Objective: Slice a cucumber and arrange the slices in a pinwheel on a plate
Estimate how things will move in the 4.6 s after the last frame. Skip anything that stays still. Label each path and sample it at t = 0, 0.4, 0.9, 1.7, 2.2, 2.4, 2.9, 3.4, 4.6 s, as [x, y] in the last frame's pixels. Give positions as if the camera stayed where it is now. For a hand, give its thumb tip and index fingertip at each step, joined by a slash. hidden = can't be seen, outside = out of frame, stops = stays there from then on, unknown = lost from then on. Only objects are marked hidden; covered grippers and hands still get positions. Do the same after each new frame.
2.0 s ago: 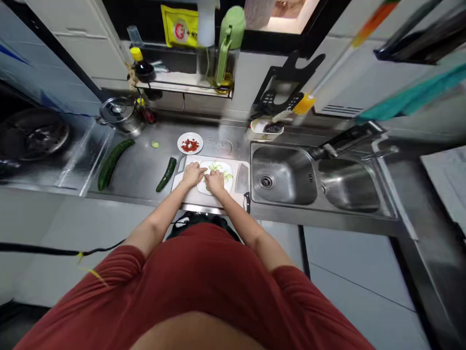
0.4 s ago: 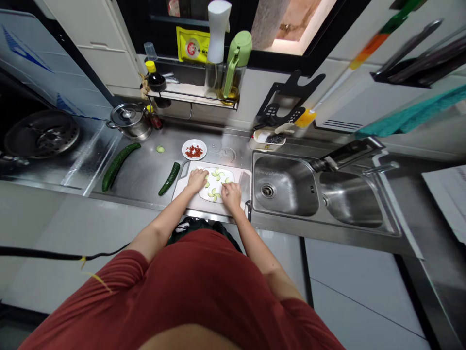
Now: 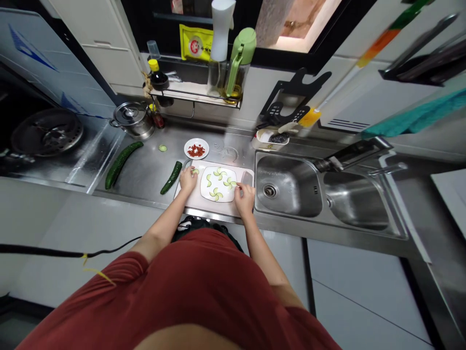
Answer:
thin cucumber slice: [195, 172] [195, 172] [195, 171] [212, 156] [220, 163] [220, 162] [220, 162] [212, 158] [209, 180]
wooden toothpick: [237, 185] [240, 187] [241, 188] [230, 166] [220, 158] [220, 159] [219, 160] [219, 161] hidden
left hand: [195, 173]/[195, 168] [193, 175]/[192, 170] [195, 173]/[194, 171] [210, 156]/[206, 151] [218, 160]/[215, 154] [212, 154]/[223, 162] [219, 158]/[223, 160] [219, 164]/[215, 150] [208, 177]/[207, 176]
right hand: [238, 188]/[235, 185] [241, 189]/[238, 187] [241, 191]/[238, 189] [234, 168]/[231, 166] [223, 155]/[221, 159] [224, 154]/[223, 158] [224, 155]/[224, 159] [223, 157]/[222, 161] [216, 174]/[215, 174]

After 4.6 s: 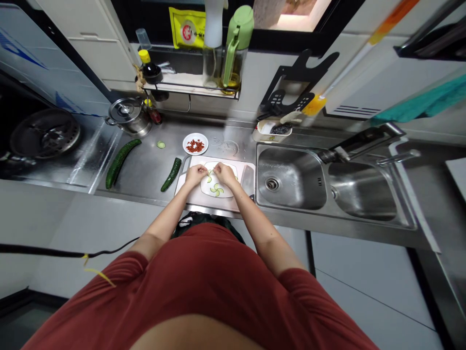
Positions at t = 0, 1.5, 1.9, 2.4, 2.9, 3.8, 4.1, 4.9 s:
left hand: [207, 173]/[207, 172] [207, 181]/[211, 178] [206, 182]/[211, 178] [201, 182]/[206, 178] [202, 182]/[207, 179] [204, 179]/[210, 177] stops
right hand: [216, 170]/[215, 170] [213, 174]/[214, 173] [214, 175]/[214, 173] [212, 175]/[212, 175] [210, 174]/[210, 173] [213, 182]/[212, 181] stops

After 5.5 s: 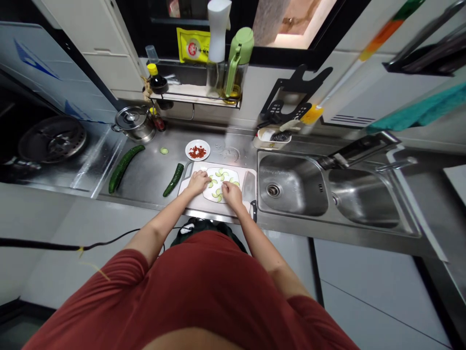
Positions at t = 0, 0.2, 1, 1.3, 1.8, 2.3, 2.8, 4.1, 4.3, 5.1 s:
wooden toothpick: hidden [230, 185] [235, 187] [234, 186] [234, 187] [231, 182] [228, 163] [224, 163] [224, 167] [222, 174]
small red chili piece: hidden hidden hidden hidden hidden [201, 150] [219, 155] [218, 163] [216, 165] [220, 174]
left hand: [207, 182]/[212, 182] [200, 171]/[204, 167] [194, 154]/[197, 153] [194, 154]/[196, 155] [192, 152]/[194, 152] [202, 150]/[201, 147] [220, 155]/[219, 148] [217, 164]/[218, 157] [216, 167]/[217, 162] [220, 173]/[220, 171]
right hand: [224, 186]/[223, 182] [232, 187]/[229, 184] [237, 189]/[234, 188] [237, 189]/[234, 188] [236, 189]/[233, 188] [233, 184]/[230, 184] [234, 164]/[232, 165] [229, 164]/[227, 166] [229, 168]/[228, 170] [225, 173]/[224, 175]

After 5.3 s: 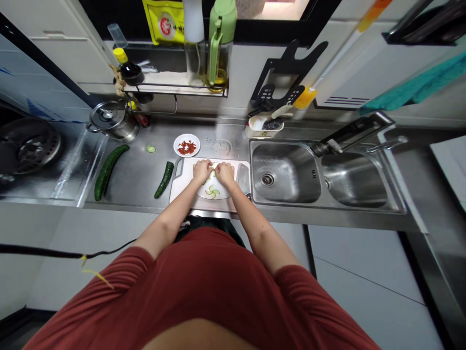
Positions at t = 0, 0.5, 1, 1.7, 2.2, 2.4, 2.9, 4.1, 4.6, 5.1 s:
wooden toothpick: [214, 169] [214, 170] [215, 169] [216, 168] [221, 168] [221, 172] [226, 178] [235, 182] [235, 183] [232, 180]
left hand: [212, 168]/[212, 166] [212, 169]/[213, 166] [212, 169]/[212, 167] [211, 167]/[211, 165] [204, 162]/[203, 159] [202, 164]/[201, 161] [188, 158]/[188, 155] [188, 148]/[188, 149] [184, 147]/[186, 149] [185, 149]/[185, 152]
right hand: [217, 168]/[217, 170] [217, 168]/[216, 170] [217, 169]/[218, 169] [220, 166]/[220, 166] [224, 169]/[222, 167] [224, 174]/[222, 172] [228, 181]/[227, 180] [236, 184]/[235, 183] stops

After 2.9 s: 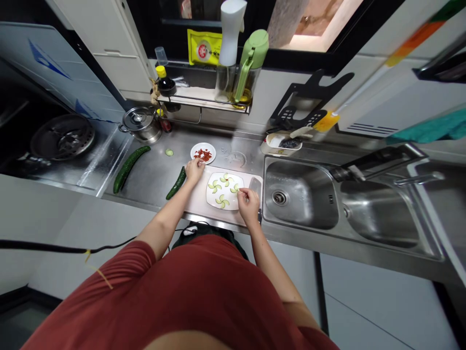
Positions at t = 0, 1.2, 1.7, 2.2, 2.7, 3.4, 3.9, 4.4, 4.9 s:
wooden toothpick: [239, 190] [247, 195] [247, 195] [244, 192] [242, 194] [241, 194] [239, 183] [236, 162] [238, 167]
small red chili piece: hidden hidden hidden hidden hidden [203, 154] [217, 153] [233, 161] [236, 165]
left hand: [204, 165]/[203, 162] [204, 156]/[204, 156] [201, 154]/[202, 156] [201, 157]/[200, 159] [202, 158]/[203, 158] [204, 153]/[204, 152] [218, 152]/[216, 151] [232, 160]/[229, 159] [236, 165]/[234, 162]
right hand: [241, 193]/[240, 192] [249, 197]/[247, 196] [248, 197]/[247, 196] [246, 196]/[245, 195] [244, 198]/[243, 197] [242, 198]/[241, 196] [241, 186]/[239, 185] [236, 166]/[236, 162] [242, 166]/[240, 169]

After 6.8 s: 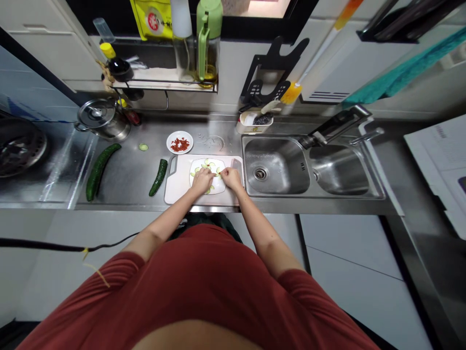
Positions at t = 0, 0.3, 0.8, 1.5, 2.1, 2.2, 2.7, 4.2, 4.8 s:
wooden toothpick: [219, 174] [219, 173] [219, 174] [219, 173] [221, 173] [221, 173] [223, 176] [224, 183] [223, 182]
left hand: [213, 177]/[216, 175] [213, 177]/[219, 174] [215, 177]/[220, 175] [215, 177]/[219, 175] [215, 176]/[219, 175] [215, 176]/[218, 175] [206, 170]/[208, 168] [180, 149]/[181, 149] [178, 144]/[180, 146]
right hand: [223, 173]/[222, 174] [223, 172]/[222, 174] [222, 173]/[222, 173] [223, 172]/[224, 172] [224, 172]/[224, 173] [224, 172]/[225, 172] [227, 175]/[226, 177] [225, 184]/[224, 185] [224, 184]/[223, 184]

